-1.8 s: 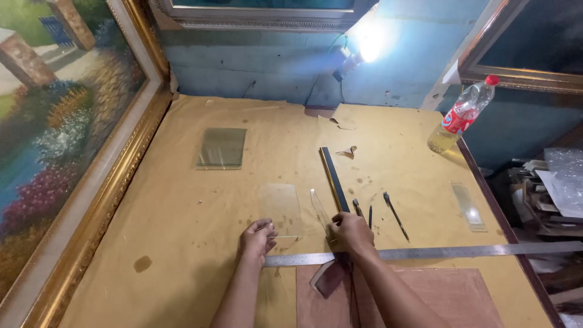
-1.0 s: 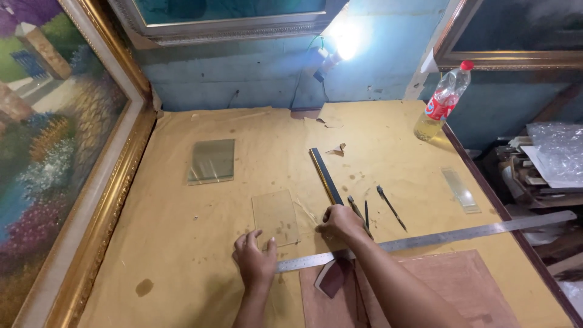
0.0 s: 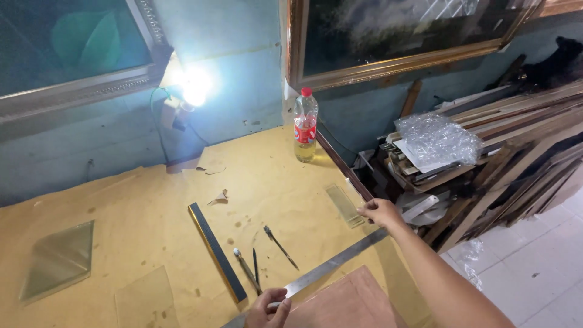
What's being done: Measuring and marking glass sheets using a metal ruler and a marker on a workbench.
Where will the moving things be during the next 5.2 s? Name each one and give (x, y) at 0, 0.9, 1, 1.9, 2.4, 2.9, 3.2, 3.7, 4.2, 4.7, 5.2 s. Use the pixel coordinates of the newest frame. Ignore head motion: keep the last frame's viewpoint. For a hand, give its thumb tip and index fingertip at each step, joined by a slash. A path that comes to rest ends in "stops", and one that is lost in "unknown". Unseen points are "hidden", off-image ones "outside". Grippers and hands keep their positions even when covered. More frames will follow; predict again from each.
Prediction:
clear glass sheet: (146, 304) (146, 304) (146, 304) (149, 316) (128, 283) (177, 236) (213, 231) (107, 266) (118, 259) (123, 200) (140, 193)
left hand: (288, 298)/(287, 293) (256, 296)/(258, 304) (210, 307)/(212, 313) outside/(130, 325) (90, 303)/(83, 280) (140, 261)/(140, 243) (183, 252)/(185, 236) (70, 299)/(73, 283) (81, 287)/(101, 279) (152, 292)/(135, 289) unknown
right hand: (356, 209)/(365, 213) (326, 205)/(327, 206) (283, 230)/(281, 231) (163, 303)/(169, 302) (155, 261)/(162, 251) (204, 232)/(213, 224) (242, 229)/(247, 223) (138, 255)/(144, 248) (143, 241)/(146, 244) (140, 187)/(145, 188) (136, 176)/(137, 178)

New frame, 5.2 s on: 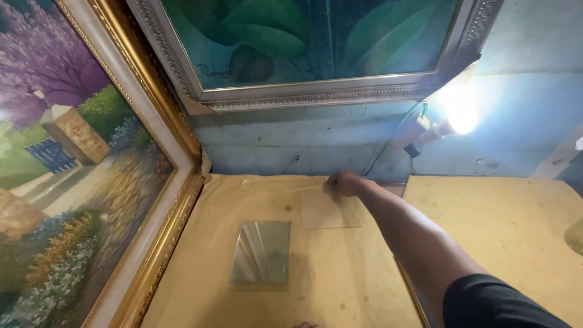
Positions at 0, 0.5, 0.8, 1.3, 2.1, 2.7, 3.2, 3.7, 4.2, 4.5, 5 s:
clear glass sheet: (261, 254) (261, 254) (261, 254) (261, 254) (268, 252) (274, 257) outside outside outside stops
right hand: (332, 187)/(329, 188) (345, 212)/(340, 208) (392, 327)/(389, 320) outside outside outside outside outside outside outside outside

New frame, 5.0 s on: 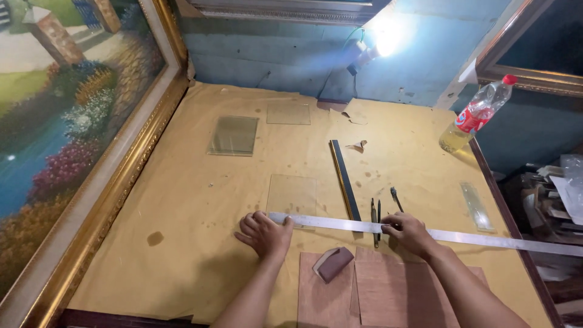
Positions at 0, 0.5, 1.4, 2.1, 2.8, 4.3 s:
long steel ruler: (435, 235) (434, 232) (429, 231) (426, 227) stops
thin black marker: (379, 217) (379, 217) (391, 205) (334, 198) (327, 203) (349, 213)
right hand: (381, 227)/(379, 224) (388, 215)/(388, 215) (387, 199)/(388, 193) (322, 200)/(316, 197) (317, 209)/(313, 207) (340, 209)/(335, 205)

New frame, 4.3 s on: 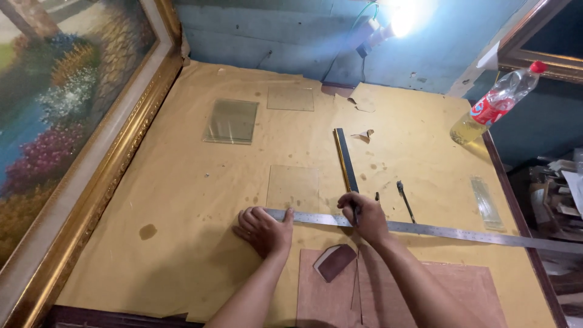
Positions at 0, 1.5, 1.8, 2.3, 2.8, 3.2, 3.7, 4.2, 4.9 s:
long steel ruler: (437, 231) (426, 183) (424, 190) stops
thin black marker: (354, 212) (335, 160) (328, 167) stops
left hand: (288, 214)/(264, 212) (295, 180)/(268, 177) stops
right hand: (345, 207)/(339, 203) (329, 160)/(322, 153) (319, 165)/(314, 159) (321, 164)/(317, 164) (324, 166)/(319, 164) (323, 170)/(320, 170) stops

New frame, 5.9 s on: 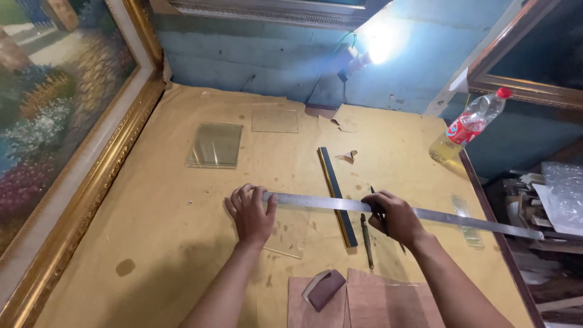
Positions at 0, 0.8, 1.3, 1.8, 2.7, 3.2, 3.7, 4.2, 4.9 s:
clear glass sheet: (281, 225) (281, 227) (280, 205) (278, 202) stops
long steel ruler: (414, 212) (422, 279) (410, 275) stops
thin black marker: (379, 208) (360, 287) (329, 257) (342, 260) stops
black and gold straightedge bar: (337, 195) (337, 195) (334, 191) (321, 189) (289, 202) stops
left hand: (275, 198)/(265, 193) (288, 252)/(287, 232) (300, 227)/(287, 211) (292, 226)/(284, 211) (290, 211)/(284, 185) stops
right hand: (372, 216)/(364, 201) (353, 281)/(339, 269) (338, 258)/(342, 251) (320, 227)/(327, 220) (290, 256)/(296, 225) (293, 255)/(295, 231) (295, 256)/(297, 238) stops

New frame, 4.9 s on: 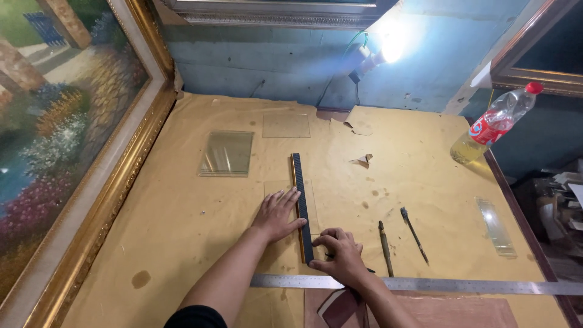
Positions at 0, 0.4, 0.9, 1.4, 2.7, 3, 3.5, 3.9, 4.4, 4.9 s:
clear glass sheet: (291, 208) (291, 208) (291, 208) (278, 212) stops
black and gold straightedge bar: (302, 208) (303, 209) (304, 211) (290, 213) stops
left hand: (305, 220)/(299, 192) (310, 226)/(300, 192) (311, 240)/(301, 193) (296, 242)/(288, 196) stops
right hand: (310, 266)/(313, 248) (311, 267)/(314, 248) (310, 270)/(313, 240) (295, 272)/(297, 242) stops

